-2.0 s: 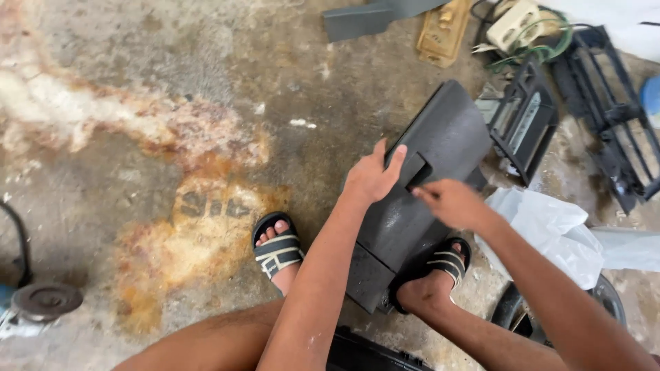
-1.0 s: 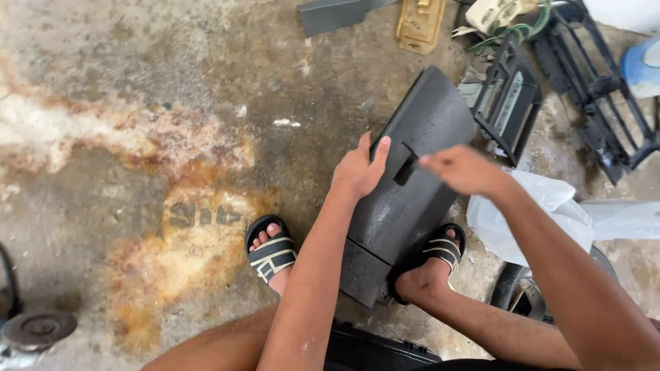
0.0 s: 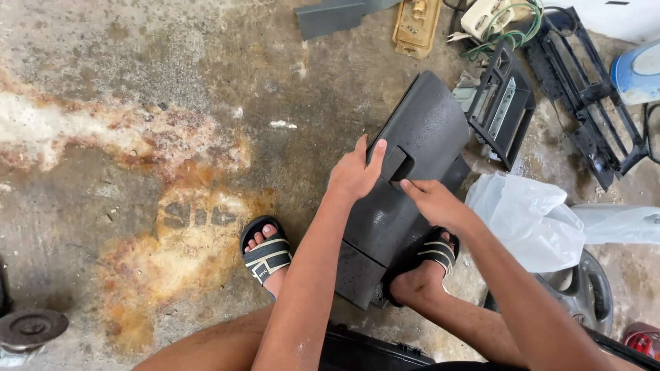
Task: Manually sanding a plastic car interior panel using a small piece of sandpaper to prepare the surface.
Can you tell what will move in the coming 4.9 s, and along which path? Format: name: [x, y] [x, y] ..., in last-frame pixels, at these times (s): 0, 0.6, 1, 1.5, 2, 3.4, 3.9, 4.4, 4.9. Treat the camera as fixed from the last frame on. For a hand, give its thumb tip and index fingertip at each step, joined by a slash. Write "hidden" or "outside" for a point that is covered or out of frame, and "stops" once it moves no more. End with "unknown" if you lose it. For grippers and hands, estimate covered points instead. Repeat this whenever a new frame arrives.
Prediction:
small folded piece of sandpaper: hidden [404, 167] [407, 166] [410, 165] [410, 162] [470, 164] [412, 200] [405, 201] hidden
left hand: [376, 138]/[362, 140] [370, 137]/[356, 137] [373, 136]/[357, 135] [372, 138]/[357, 136] [374, 138]/[358, 137] [374, 139]/[354, 133] [372, 138]/[353, 135] [370, 139]/[351, 136] [365, 137]/[346, 135]
right hand: [406, 183]/[405, 191] [402, 175]/[401, 166] [397, 187]/[389, 179] [415, 170]/[408, 159] [415, 170]/[408, 158] [454, 170]/[454, 171] [416, 185]/[412, 191] [409, 170]/[413, 198] [407, 141]/[411, 169]

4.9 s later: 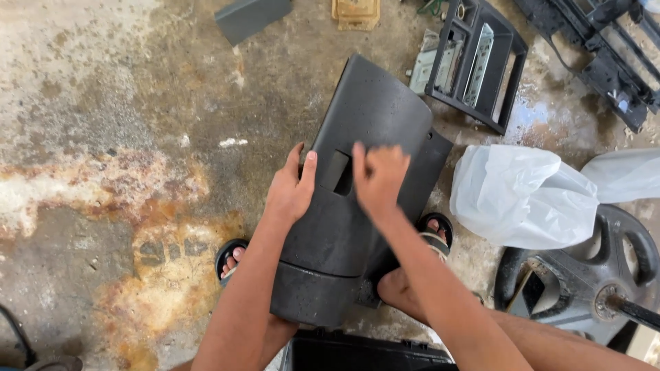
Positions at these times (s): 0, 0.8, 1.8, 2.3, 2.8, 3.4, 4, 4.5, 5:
small folded piece of sandpaper: hidden hidden [373, 143] [391, 185] [340, 230] hidden hidden hidden hidden
left hand: [308, 152]/[299, 147] [307, 153]/[296, 148] [305, 156]/[293, 148] [308, 153]/[293, 145] [305, 150]/[292, 142] [310, 150]/[296, 143] [312, 155]/[299, 145] [321, 154]/[303, 140] [320, 152]/[305, 143]
right hand: [356, 145]/[367, 176] [338, 169]/[352, 195] [379, 107]/[388, 138] [385, 183]/[389, 174] [347, 243]/[332, 223] [362, 223]/[348, 201] [390, 185]/[390, 157] [337, 288]/[323, 265] [385, 220]/[381, 192]

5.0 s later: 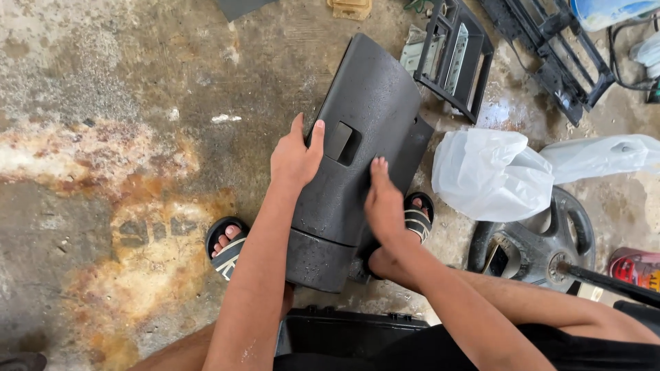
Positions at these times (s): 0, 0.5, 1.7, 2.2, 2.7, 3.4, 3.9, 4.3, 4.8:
dark gray plastic glove box panel: [354, 165] [352, 163] [358, 168] [357, 167] [356, 168] [353, 163] [351, 165] [354, 170] [357, 179]
small folded piece of sandpaper: hidden hidden [433, 143] [379, 179] [370, 175] [347, 212] hidden hidden hidden
left hand: [316, 122]/[297, 118] [319, 119]/[298, 114] [315, 122]/[294, 115] [317, 124]/[296, 118] [317, 124]/[300, 122] [316, 122]/[300, 123] [319, 121]/[305, 124] [321, 124]/[310, 128] [329, 119]/[330, 125]
right hand: [378, 186]/[374, 159] [356, 252]/[338, 227] [449, 139]/[444, 124] [382, 167]/[386, 177] [365, 173]/[374, 186] [348, 228]/[332, 211] [375, 178]/[370, 152] [373, 192]/[366, 168] [342, 224]/[332, 200]

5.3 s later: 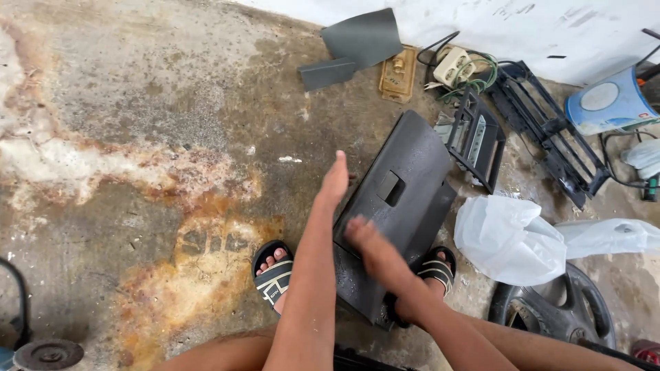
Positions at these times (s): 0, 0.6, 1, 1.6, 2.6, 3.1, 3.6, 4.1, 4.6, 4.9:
dark gray plastic glove box panel: [394, 214] [394, 214] [394, 214] [388, 203] [389, 201] [387, 203] [386, 201] stops
small folded piece of sandpaper: hidden hidden [348, 226] hidden hidden hidden [416, 192] [400, 211] [355, 206] [363, 202]
left hand: [339, 152]/[342, 162] [319, 157]/[323, 167] [322, 157]/[325, 167] [359, 176]/[339, 184] [362, 178]/[345, 187] stops
right hand: [362, 247]/[349, 225] [379, 209]/[367, 191] [350, 243]/[334, 228] [365, 241]/[351, 224] [348, 238]/[339, 218] [360, 214]/[349, 198] [427, 187]/[419, 180] [398, 207]/[395, 202] [362, 219]/[346, 200] [371, 205]/[362, 187]

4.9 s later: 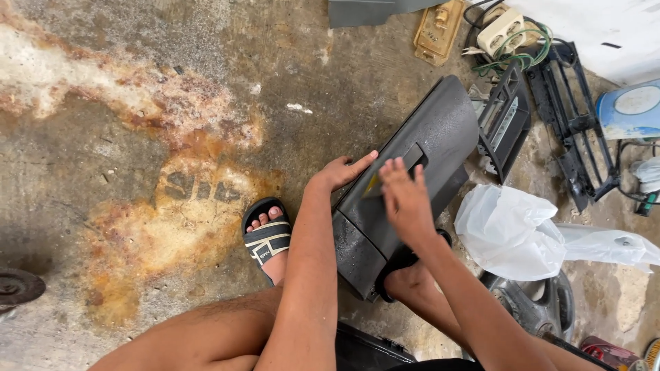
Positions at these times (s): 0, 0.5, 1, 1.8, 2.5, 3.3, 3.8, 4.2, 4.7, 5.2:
small folded piece of sandpaper: [378, 183] [406, 205] [363, 185] [356, 196] [372, 177] [385, 182] [390, 176] [374, 186] [391, 215] [398, 221]
right hand: [386, 188]/[381, 167] [405, 187]/[403, 194] [352, 177]/[374, 191] [336, 187]/[359, 202] [357, 167]/[374, 183] [370, 169]/[385, 188] [381, 163]/[394, 182] [369, 180]/[382, 198] [387, 207]/[383, 188] [389, 218]/[388, 207]

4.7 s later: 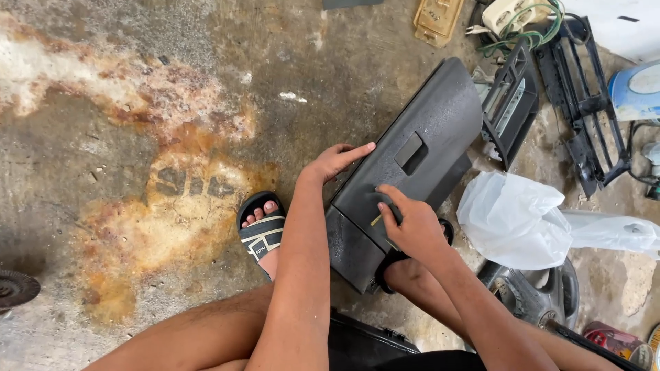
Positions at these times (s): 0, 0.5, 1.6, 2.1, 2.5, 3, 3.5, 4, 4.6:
small folded piece of sandpaper: [388, 213] [396, 219] [385, 175] [386, 171] [364, 190] [435, 140] [370, 208] hidden hidden
right hand: [384, 205]/[380, 185] [386, 216]/[386, 204] [382, 175]/[389, 176] [374, 167]/[391, 180] [348, 190]/[365, 201] [431, 133]/[440, 146] [368, 224]/[360, 203] [366, 207]/[360, 183] [387, 154]/[381, 130]

